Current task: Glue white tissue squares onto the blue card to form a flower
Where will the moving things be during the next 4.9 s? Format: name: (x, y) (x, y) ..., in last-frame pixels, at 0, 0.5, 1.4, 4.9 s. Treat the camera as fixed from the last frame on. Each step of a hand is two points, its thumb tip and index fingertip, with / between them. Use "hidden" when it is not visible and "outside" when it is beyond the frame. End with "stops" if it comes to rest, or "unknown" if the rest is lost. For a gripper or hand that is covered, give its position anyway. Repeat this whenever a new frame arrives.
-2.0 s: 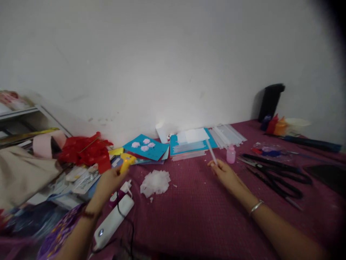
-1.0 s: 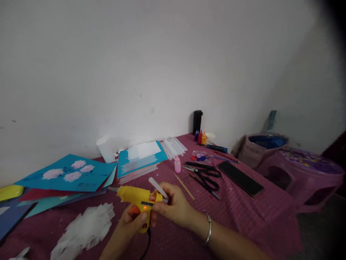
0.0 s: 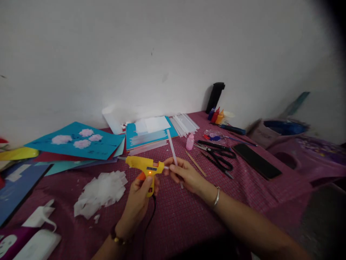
yellow hot glue gun: (148, 168) (147, 170) (186, 161) (216, 161)
translucent glue stick: (175, 157) (170, 154) (166, 165) (166, 165)
left hand: (153, 177)/(156, 180) (159, 183)/(156, 187) (153, 142)/(153, 146) (130, 146)/(132, 149)
right hand: (170, 168)/(165, 167) (178, 166)/(169, 154) (183, 165)/(175, 168) (214, 172)/(200, 165)

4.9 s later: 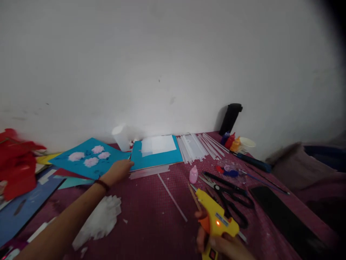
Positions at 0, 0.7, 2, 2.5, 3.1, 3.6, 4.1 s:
yellow hot glue gun: (217, 218) (181, 205) (180, 202) (182, 204) (182, 206) (223, 220) outside
plain blue card sheet: (156, 157) (156, 157) (153, 153) (154, 138) (147, 121) (136, 203) outside
white tissue sheets: (158, 145) (158, 145) (158, 145) (156, 137) (156, 142) (155, 148) (155, 148)
left hand: (130, 169)/(132, 171) (131, 168)/(137, 166) (139, 165)/(139, 166) (135, 146)/(135, 148) (129, 130)/(124, 135) (86, 207)/(98, 196) (122, 237)/(130, 234)
right hand: (210, 238)/(197, 216) (175, 223)/(169, 213) (175, 220)/(170, 211) (177, 228)/(170, 214) (174, 225)/(169, 211) (211, 235)/(205, 213) outside

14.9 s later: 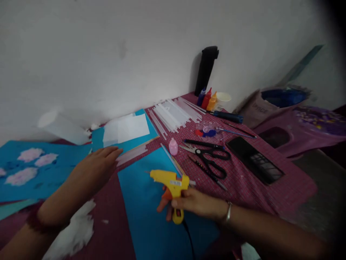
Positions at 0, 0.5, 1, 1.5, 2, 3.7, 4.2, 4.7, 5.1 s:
yellow hot glue gun: (173, 183) (225, 192) (206, 213) (181, 227) hidden hidden hidden hidden (137, 190)
left hand: (113, 160)/(122, 150) outside/(185, 251) outside/(187, 245) (174, 257)/(178, 237) unknown
right hand: (170, 204)/(162, 200) (222, 220)/(208, 215) (201, 238)/(194, 223) (177, 259)/(172, 231) (173, 202)/(170, 190) (234, 177)/(226, 174) (204, 248)/(190, 226) (181, 157)/(180, 144) (171, 141)/(174, 140)

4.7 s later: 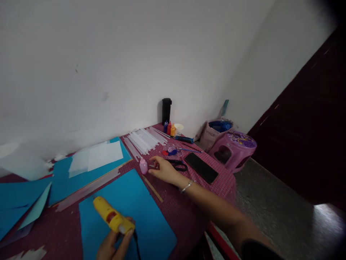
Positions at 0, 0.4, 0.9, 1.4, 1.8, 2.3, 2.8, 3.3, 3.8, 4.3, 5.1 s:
yellow hot glue gun: hidden (107, 217) (112, 215) (113, 215) (122, 206) (97, 226) (90, 225) stops
small pink bottle: (143, 166) (145, 162) (146, 162) (144, 161) (145, 163) (148, 165) (147, 160) (141, 157) (142, 160) (136, 179) (146, 219)
right hand: (150, 172)/(149, 162) (143, 161)/(145, 160) (146, 161)/(148, 161) (144, 162)/(146, 161) (145, 163)/(149, 165) (148, 165)/(151, 167) (149, 158)/(149, 157) (140, 151)/(143, 152) (143, 158)/(144, 156) (139, 178)/(137, 174) (139, 210)/(147, 214)

